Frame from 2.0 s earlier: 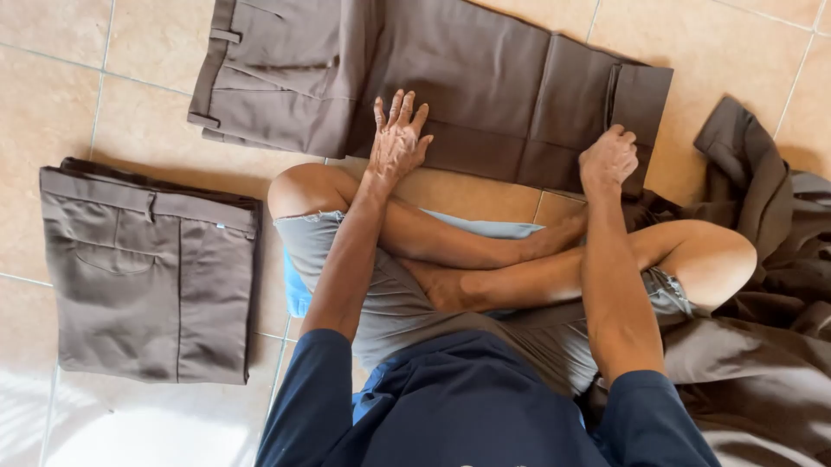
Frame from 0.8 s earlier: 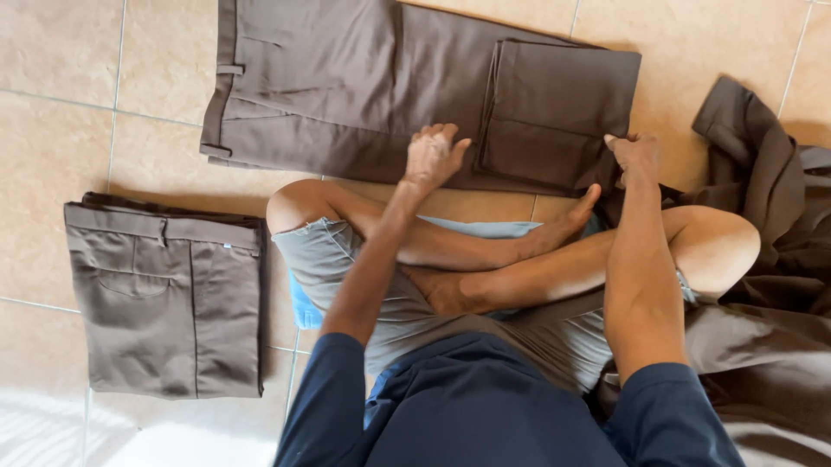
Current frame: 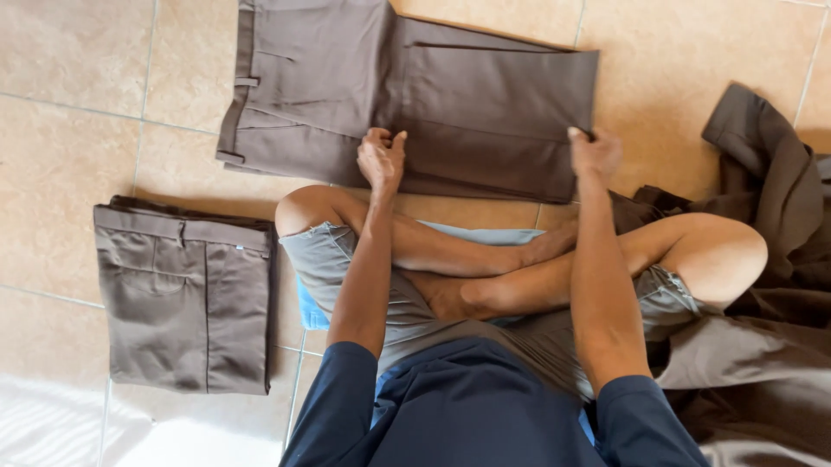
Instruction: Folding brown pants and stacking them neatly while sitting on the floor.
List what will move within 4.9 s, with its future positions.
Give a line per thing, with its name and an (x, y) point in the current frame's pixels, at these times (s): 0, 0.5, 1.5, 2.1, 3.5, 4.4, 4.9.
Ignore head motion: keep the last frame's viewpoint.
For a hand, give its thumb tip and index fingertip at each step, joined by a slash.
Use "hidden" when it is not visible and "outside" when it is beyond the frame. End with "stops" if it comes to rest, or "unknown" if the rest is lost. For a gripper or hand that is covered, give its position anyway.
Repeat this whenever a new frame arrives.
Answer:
brown pants: (409, 104) (448, 101) (398, 83) (432, 89) (433, 93) (433, 109) (446, 102)
left hand: (404, 137)/(389, 138) (440, 142)/(422, 113) (457, 191)/(451, 191) (459, 186)/(467, 188) (385, 67)/(378, 48) (399, 154)/(374, 146) (395, 162)/(386, 164)
right hand: (576, 129)/(587, 135) (614, 142)/(621, 151) (380, 18)/(387, 8) (502, 122)/(520, 130) (496, 155)/(523, 174) (486, 153)/(496, 181) (516, 155)/(537, 162)

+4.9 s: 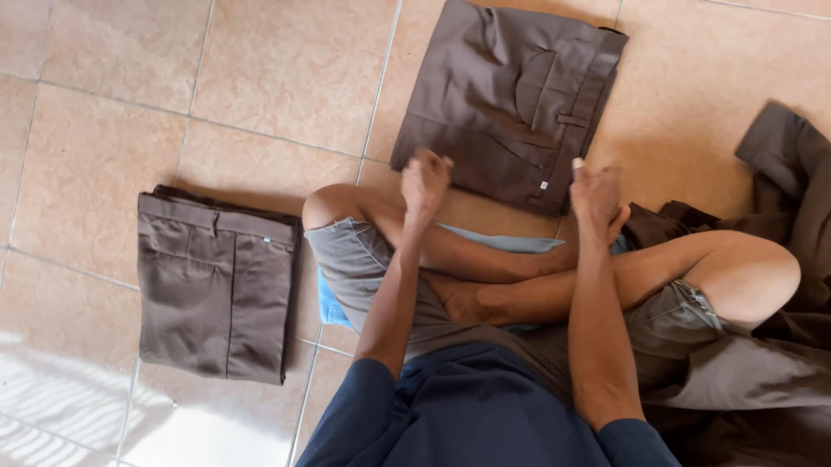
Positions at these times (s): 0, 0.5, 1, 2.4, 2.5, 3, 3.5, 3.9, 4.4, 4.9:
brown pants: (509, 106) (547, 114) (556, 115) (562, 103) (565, 102) (561, 106) (556, 115) (507, 113) (523, 97) (536, 83)
left hand: (449, 166)/(439, 167) (473, 192)/(465, 190) (439, 135)/(429, 129) (446, 102)/(437, 101) (461, 89)/(454, 91) (438, 134)/(418, 125) (506, 191)/(456, 177) (423, 130)/(392, 110) (474, 142)/(449, 109) (468, 106)/(447, 73)
right hand: (579, 165)/(599, 174) (579, 152)/(617, 127) (587, 148)/(612, 113) (548, 146)/(588, 118) (548, 146)/(589, 119) (545, 150)/(583, 123) (546, 159)/(579, 133) (561, 173)/(562, 161) (610, 155)/(621, 154) (602, 139)/(616, 139)

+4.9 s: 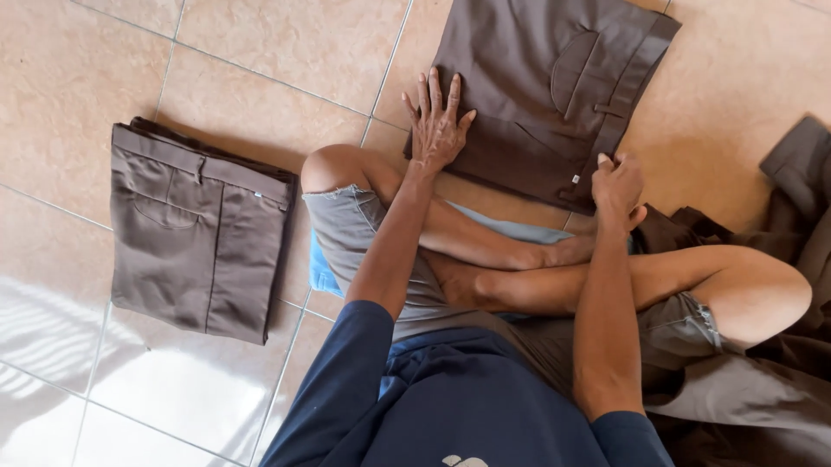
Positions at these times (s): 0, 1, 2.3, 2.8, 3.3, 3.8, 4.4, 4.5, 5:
brown pants: (545, 93) (540, 101) (537, 126) (532, 132) (539, 127) (429, 142) (189, 267) (205, 262) (231, 258)
left hand: (474, 109)/(456, 74) (476, 108)/(456, 73) (443, 127)/(439, 106) (441, 120)/(424, 107) (440, 129)/(429, 113) (295, 198)/(275, 196) (107, 375)/(102, 378) (158, 352)/(155, 359) (196, 333)/(199, 339)
right hand: (606, 157)/(620, 158) (548, 151)/(584, 122) (597, 173)/(607, 184) (603, 166)/(618, 173) (608, 163)/(621, 163) (538, 131)/(541, 136) (204, 223)/(205, 222) (226, 221)/(227, 216) (273, 224)/(268, 208)

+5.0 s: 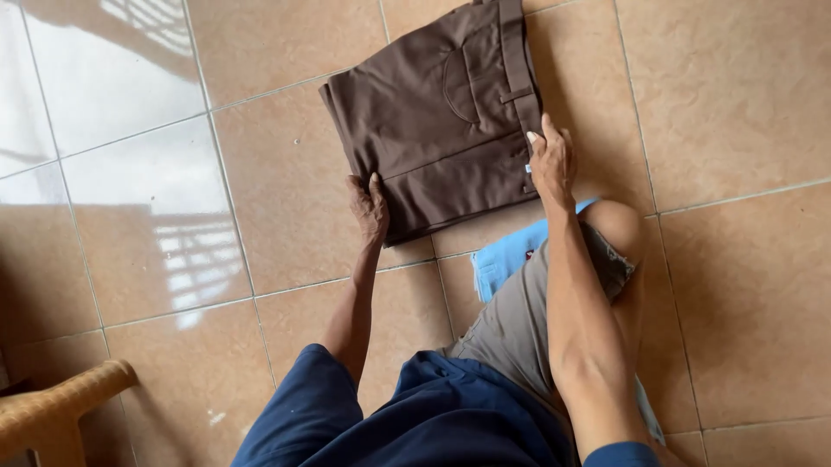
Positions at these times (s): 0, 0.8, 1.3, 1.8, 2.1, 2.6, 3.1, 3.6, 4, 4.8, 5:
brown pants: (441, 123) outside stops
left hand: (375, 173)/(366, 178) (600, 147)/(590, 111) outside outside outside outside outside outside outside outside outside
right hand: (539, 135)/(546, 115) outside outside outside outside outside outside outside outside outside outside

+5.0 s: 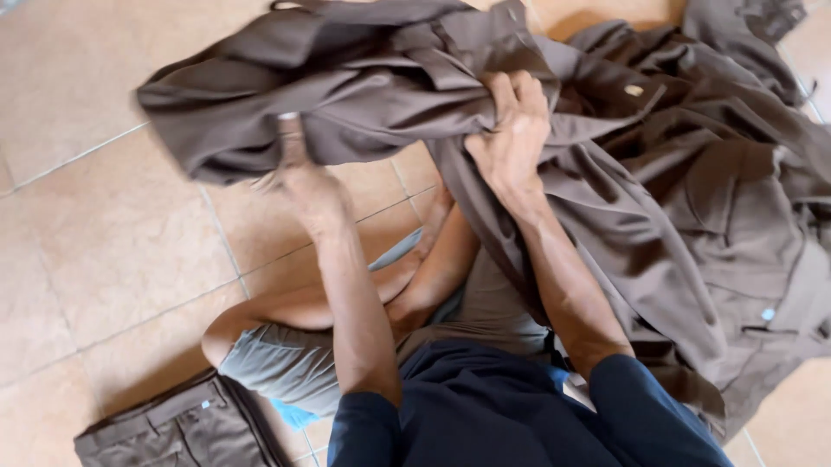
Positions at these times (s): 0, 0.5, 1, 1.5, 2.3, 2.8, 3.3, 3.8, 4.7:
brown pants: (448, 110) (350, 224) (371, 190) (356, 183) (306, 218) (308, 223) (311, 241) (318, 231) (329, 225)
left hand: (284, 124)/(293, 117) (246, 260)/(214, 270) (330, 211)/(331, 209) (296, 202)/(246, 182) (254, 249)/(231, 233) (241, 264)/(237, 267) (288, 256)/(252, 251) (292, 255)/(254, 265) (321, 246)/(288, 249)
right hand: (475, 130)/(482, 85) (333, 233)/(297, 190) (353, 219)/(355, 201) (325, 240)/(320, 225) (352, 178)/(357, 165) (344, 148)/(348, 126) (348, 181)/(347, 160) (376, 168)/(376, 149) (353, 181)/(359, 174)

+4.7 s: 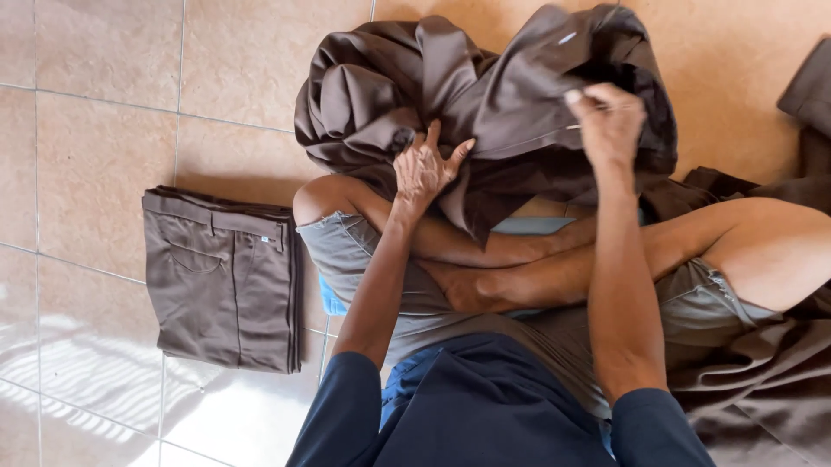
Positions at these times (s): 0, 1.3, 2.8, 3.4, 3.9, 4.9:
brown pants: (480, 114) (440, 131) (462, 96) (470, 93) (473, 91) (612, 57)
left hand: (472, 151)/(435, 122) (434, 117)/(432, 116) (530, 154)/(536, 143) (536, 127)/(541, 117) (561, 174)/(573, 149) outside
right hand: (560, 105)/(573, 100) (544, 139)/(547, 128) (546, 188)/(550, 189) (548, 203)/(551, 195) (579, 154)/(583, 140) (600, 117)/(604, 122)

